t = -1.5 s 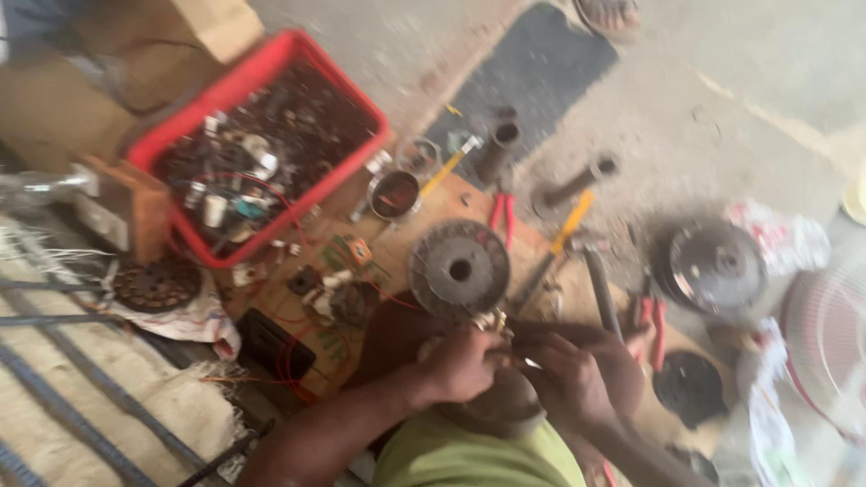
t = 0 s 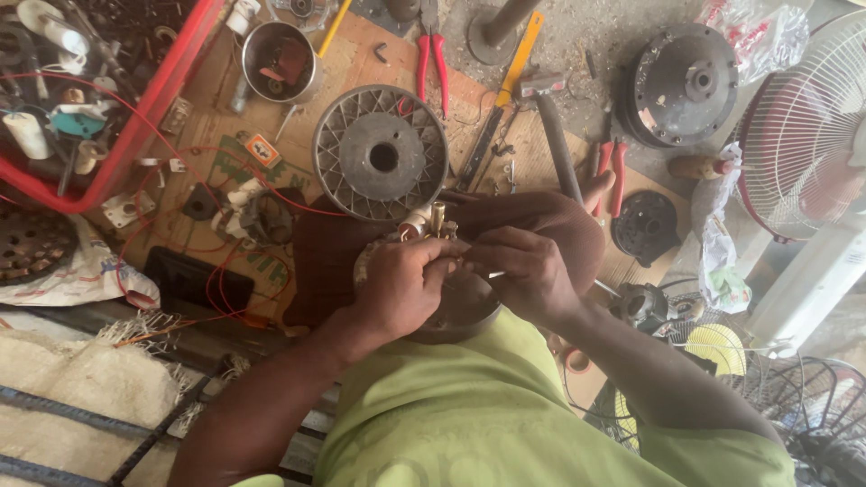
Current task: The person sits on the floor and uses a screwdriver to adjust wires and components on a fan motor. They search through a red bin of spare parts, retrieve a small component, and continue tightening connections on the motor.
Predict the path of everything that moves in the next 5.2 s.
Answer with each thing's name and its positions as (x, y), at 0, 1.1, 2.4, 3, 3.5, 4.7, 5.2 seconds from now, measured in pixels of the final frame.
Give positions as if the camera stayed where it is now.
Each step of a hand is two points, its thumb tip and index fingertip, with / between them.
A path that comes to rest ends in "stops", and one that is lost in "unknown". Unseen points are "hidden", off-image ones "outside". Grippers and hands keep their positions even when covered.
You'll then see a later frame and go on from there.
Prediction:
small yellow-handled screwdriver: (509, 273) (483, 227) hidden (504, 209) (499, 214) (502, 252) (501, 249)
left hand: (454, 261)/(464, 248) (443, 240)/(445, 222) (444, 226)/(445, 215) (445, 228)/(453, 217) (440, 226)/(443, 225) (426, 237)/(421, 225) (426, 239)/(423, 229)
right hand: (475, 268)/(467, 251) (463, 225)/(454, 229) (469, 218)/(463, 208) (470, 217)/(457, 225) (470, 215)/(462, 214) (505, 269)/(507, 245) (504, 258)/(506, 239)

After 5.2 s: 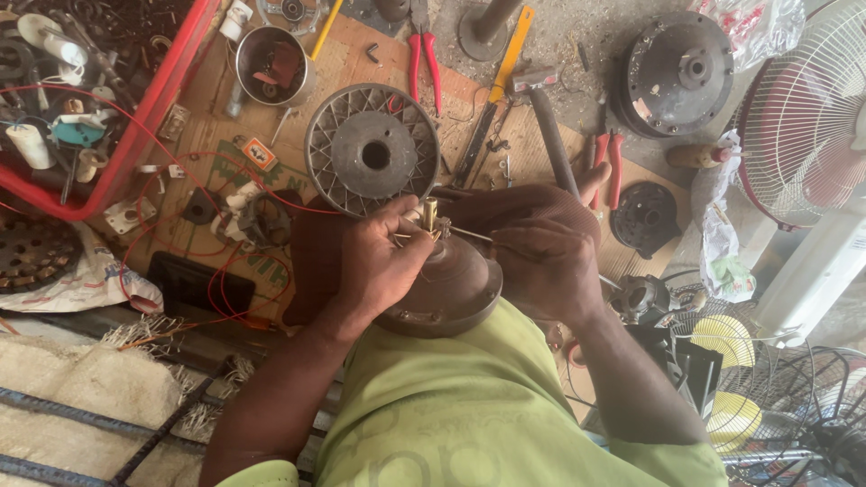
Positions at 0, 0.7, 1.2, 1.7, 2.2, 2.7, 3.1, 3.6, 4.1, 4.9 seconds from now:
brown domed fan motor with wires: (440, 284) (441, 284) (440, 283) (441, 285) (438, 287) (435, 288) (433, 286) (438, 283) (449, 267) (451, 249)
small yellow-handled screwdriver: (498, 243) (495, 239) (491, 240) (489, 244) (487, 248) (489, 250) (485, 244) (482, 244) (484, 226) (484, 213)
left hand: (423, 236)/(419, 226) (427, 241)/(422, 239) (427, 238)/(421, 238) (427, 236)/(420, 233) (428, 237)/(423, 235) (427, 234)/(425, 231) (428, 232)/(425, 227) (431, 228)/(426, 223) (446, 210)/(437, 208) (449, 194)/(444, 194)
right hand: (501, 252)/(502, 233) (500, 248)/(501, 237) (505, 237)/(502, 238) (490, 253)/(493, 239) (489, 251)/(488, 245) (484, 254)/(488, 246) (485, 250)/(482, 242) (483, 242)/(487, 252) (485, 225)/(474, 210) (489, 216)/(470, 184)

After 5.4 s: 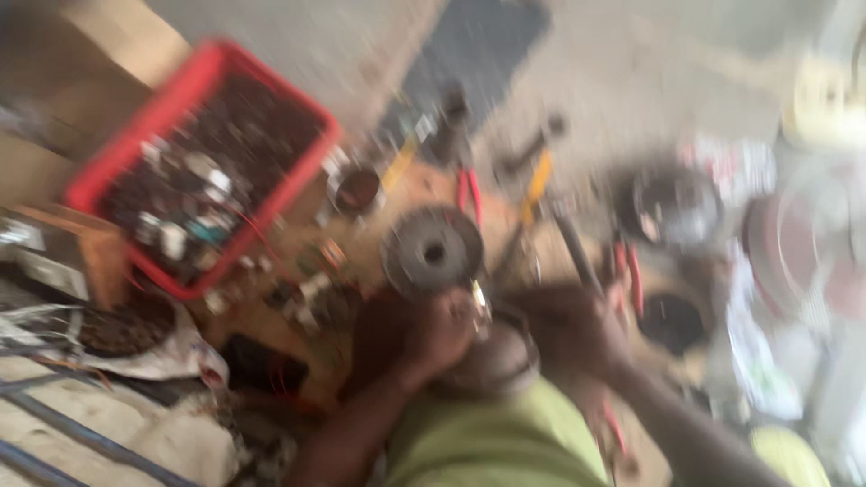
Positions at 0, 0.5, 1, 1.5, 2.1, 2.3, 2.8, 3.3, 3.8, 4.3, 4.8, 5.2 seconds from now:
brown domed fan motor with wires: (489, 353) (477, 373) (478, 373) (478, 374) (478, 369) (475, 372) (476, 372) (470, 365) (462, 363) stops
small yellow-handled screwdriver: (522, 324) (526, 339) (521, 341) (522, 331) (516, 326) (517, 326) (510, 328) (524, 335) (493, 338) (501, 336) (497, 318) (494, 317)
left hand: (479, 306)/(477, 307) (467, 322)/(465, 322) (470, 323)/(467, 323) (472, 320)/(468, 325) (470, 315)/(464, 320) (467, 314)/(465, 318) (466, 317)/(466, 320) (446, 334)/(456, 310) (451, 315)/(453, 307) (457, 330)/(470, 304) (462, 320)/(464, 310) (460, 321)/(466, 305)
right hand: (538, 326)/(525, 305) (526, 350)/(528, 332) (524, 348)/(522, 336) (517, 335)/(516, 323) (513, 332)/(506, 321) (515, 335)/(509, 324) (519, 330)/(505, 310) (528, 357)/(521, 329) (477, 357)/(480, 325) (479, 337)/(473, 317) (469, 312)/(471, 299) (459, 321)/(458, 303)

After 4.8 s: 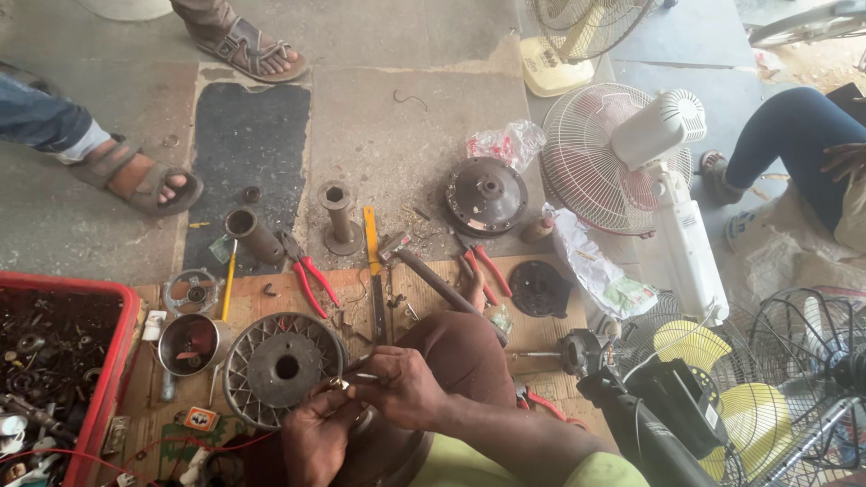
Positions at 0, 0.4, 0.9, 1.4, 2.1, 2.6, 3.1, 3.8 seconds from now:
brown domed fan motor with wires: (376, 448) (375, 447) (371, 449) (388, 440) (390, 444) stops
small yellow-handled screwdriver: (383, 379) (379, 381) (399, 352) (418, 325) (413, 360) (426, 354) (422, 354) (426, 381)
left hand: (362, 396)/(360, 386) (360, 399)/(358, 380) (348, 400)/(342, 389) (375, 393)/(369, 387) (377, 392)/(370, 383) (379, 395)/(372, 385) (381, 395)/(374, 385) (383, 445)/(374, 425)
right hand: (354, 391)/(350, 377) (349, 406)/(339, 390) (344, 400)/(349, 388) (401, 326)/(409, 338) (386, 376)/(376, 362) (403, 358)/(395, 370) (397, 369)/(393, 373) (430, 385)/(419, 362)

